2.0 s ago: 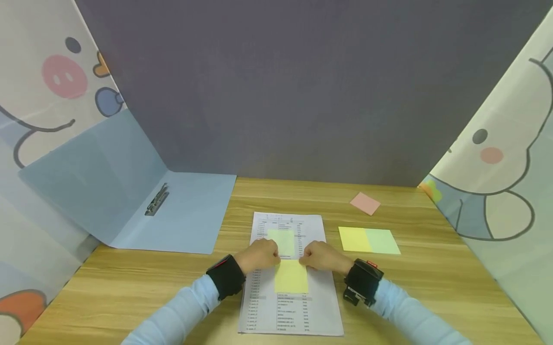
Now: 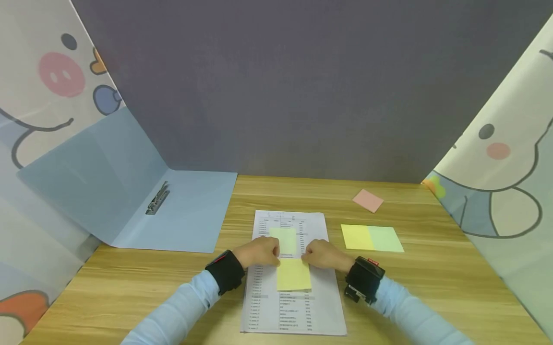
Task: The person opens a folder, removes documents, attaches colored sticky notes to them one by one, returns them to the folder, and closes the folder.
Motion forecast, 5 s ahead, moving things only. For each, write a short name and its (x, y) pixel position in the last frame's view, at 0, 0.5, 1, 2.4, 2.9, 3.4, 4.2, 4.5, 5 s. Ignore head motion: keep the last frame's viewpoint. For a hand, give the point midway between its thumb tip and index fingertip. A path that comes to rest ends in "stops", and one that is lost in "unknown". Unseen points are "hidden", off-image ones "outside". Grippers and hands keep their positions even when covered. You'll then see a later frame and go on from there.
right hand: (308, 266) (308, 267) (310, 267) (289, 263) (296, 264) (308, 267) (305, 266) (291, 265) (285, 268)

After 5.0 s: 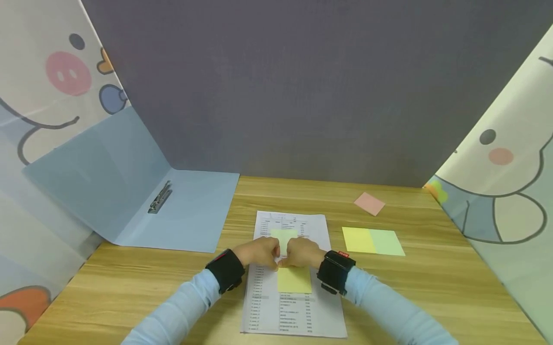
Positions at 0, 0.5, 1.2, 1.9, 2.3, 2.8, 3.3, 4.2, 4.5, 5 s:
right hand: (285, 269) (286, 270) (309, 275) (311, 269) (307, 268) (285, 263) (283, 267) (306, 274) (312, 274) (312, 273)

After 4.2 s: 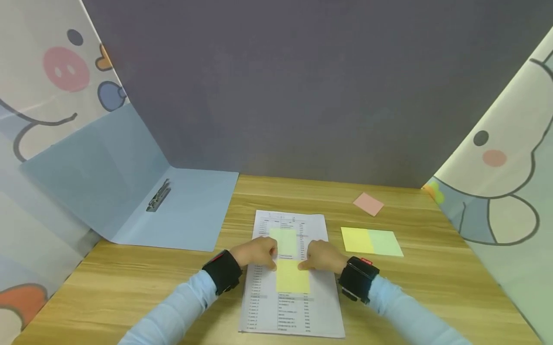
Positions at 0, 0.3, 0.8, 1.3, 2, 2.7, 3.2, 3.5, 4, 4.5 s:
yellow sticky note: (293, 276) (293, 276) (293, 276) (293, 276) (293, 276) (292, 254) stops
stapled printed document: (291, 267) (291, 267) (291, 267) (291, 267) (291, 267) (289, 247) stops
left hand: (272, 269) (272, 269) (271, 269) (273, 271) (272, 306) (271, 281) (276, 279) (300, 299) (305, 304) (305, 297)
right hand: (305, 274) (310, 274) (311, 274) (312, 274) (341, 256) (327, 265) (323, 280) (328, 281) (327, 288) (322, 288)

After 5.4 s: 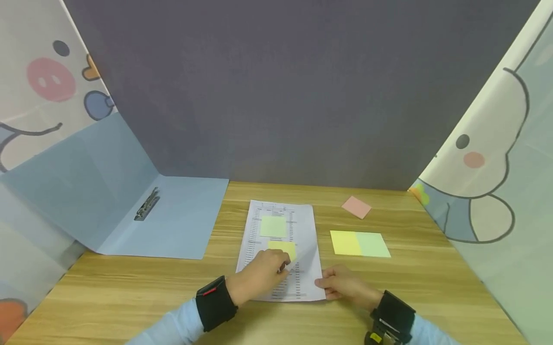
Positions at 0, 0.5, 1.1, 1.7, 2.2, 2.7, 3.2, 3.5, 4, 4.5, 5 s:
pink sticky note pad: (357, 207) (357, 207) (357, 207) (357, 207) (357, 207) (357, 207) (355, 207) (353, 206) (351, 207) (322, 227) (303, 249)
left hand: (287, 275) (239, 229) (153, 204) (134, 207) unknown
right hand: (316, 292) (318, 293) (317, 293) (317, 293) (320, 289) (364, 217) (363, 210) (360, 212) (361, 205) (330, 220) (305, 239)

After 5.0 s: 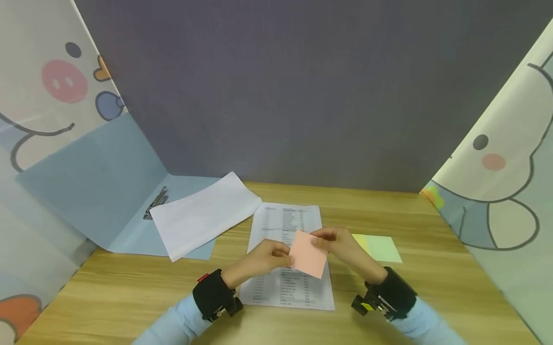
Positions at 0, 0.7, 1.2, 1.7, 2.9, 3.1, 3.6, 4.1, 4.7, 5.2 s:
pink sticky note pad: (308, 254) (304, 257) (300, 265) (302, 260) (304, 255) (304, 254) (303, 255) (303, 256) (306, 247) (301, 253)
left hand: (294, 264) (289, 255) (292, 253) (299, 252) (298, 275) (299, 275) (304, 273) (300, 276) (285, 250) (289, 270)
right hand: (312, 243) (311, 237) (301, 244) (304, 238) (307, 232) (307, 233) (305, 232) (307, 234) (308, 242) (308, 241)

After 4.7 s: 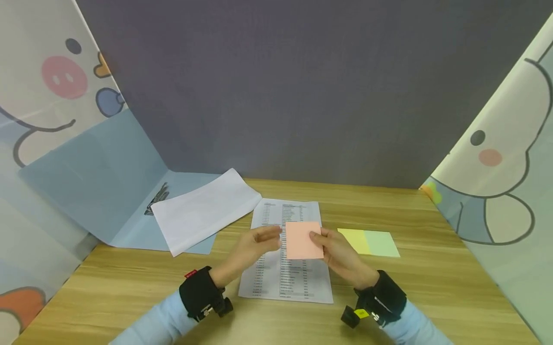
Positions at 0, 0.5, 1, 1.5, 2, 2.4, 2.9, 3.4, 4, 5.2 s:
pink sticky note pad: (304, 241) (299, 247) (291, 244) (290, 234) (298, 243) (297, 245) (298, 239) (294, 239) stops
left hand: (284, 244) (288, 264) (275, 236) (276, 243) (285, 257) (283, 259) (287, 247) (296, 258) (290, 253) (293, 242)
right hand: (306, 236) (306, 236) (303, 249) (302, 244) (303, 223) (297, 222) (299, 216) (295, 217) (294, 222) (285, 240)

